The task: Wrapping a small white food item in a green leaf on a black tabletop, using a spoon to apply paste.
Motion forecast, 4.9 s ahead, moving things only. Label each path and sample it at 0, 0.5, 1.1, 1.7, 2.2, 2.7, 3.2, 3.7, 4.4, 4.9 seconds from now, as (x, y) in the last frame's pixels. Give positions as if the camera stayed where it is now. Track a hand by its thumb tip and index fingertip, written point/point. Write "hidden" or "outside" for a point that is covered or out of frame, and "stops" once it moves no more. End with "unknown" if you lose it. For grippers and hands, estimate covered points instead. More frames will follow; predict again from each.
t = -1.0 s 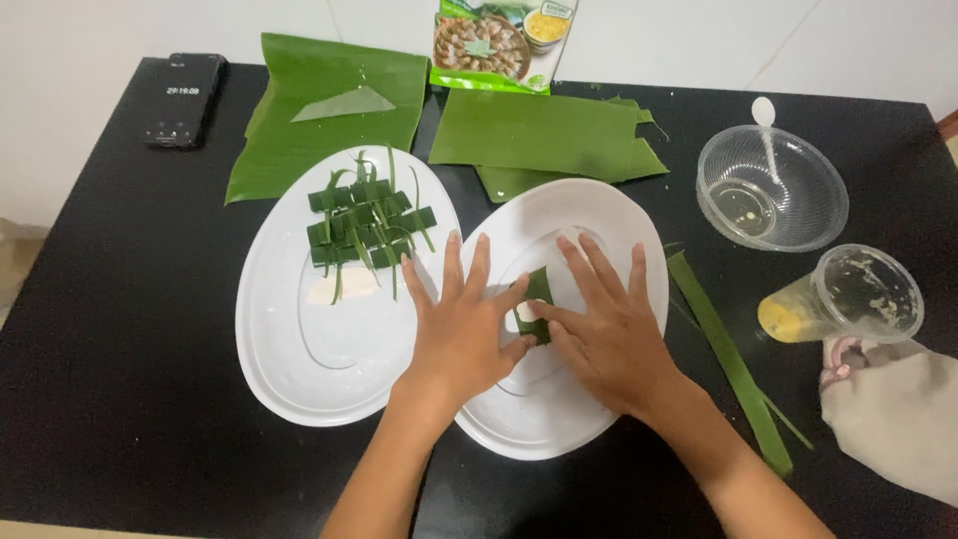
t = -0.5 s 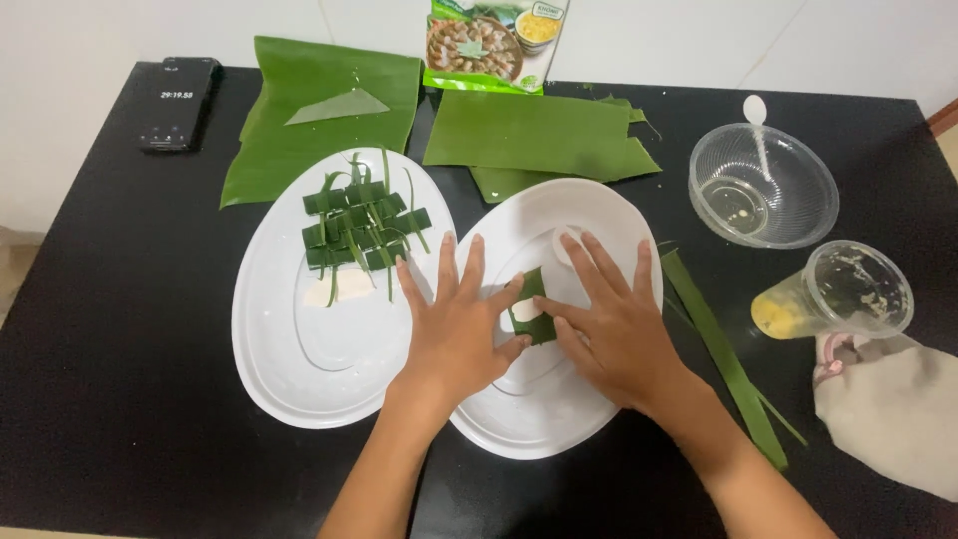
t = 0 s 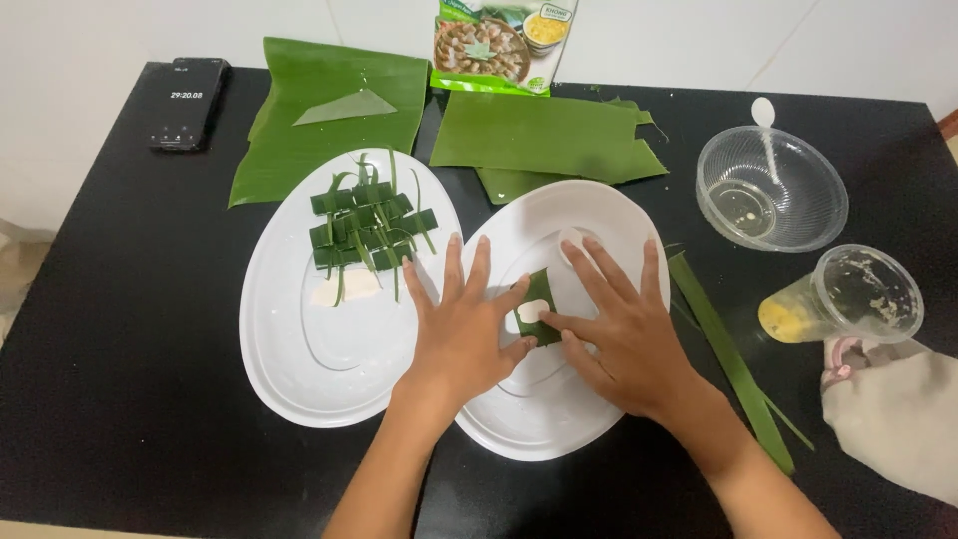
right hand: (562, 333)/(538, 323) (553, 336)/(533, 325) (543, 324)/(526, 313) (560, 318)/(537, 308) (564, 327)/(542, 320) (560, 331)/(538, 321) (550, 332)/(531, 323) (539, 332)/(523, 320) (543, 323)/(537, 305) (544, 321)/(541, 309)

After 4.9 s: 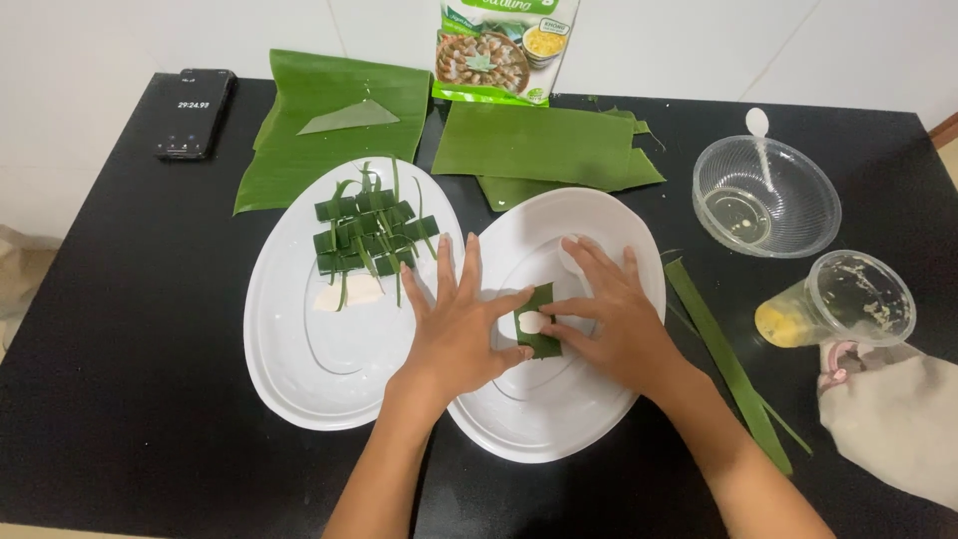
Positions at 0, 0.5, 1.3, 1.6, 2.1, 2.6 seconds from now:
white plastic spoon: (576, 256) (576, 256) (576, 256) (576, 256) (576, 256) (616, 255)
right hand: (544, 324)/(540, 313) (531, 326)/(530, 312) (533, 324)/(533, 312) (564, 304)/(558, 292) (580, 290)/(593, 283) (608, 271)/(617, 271)

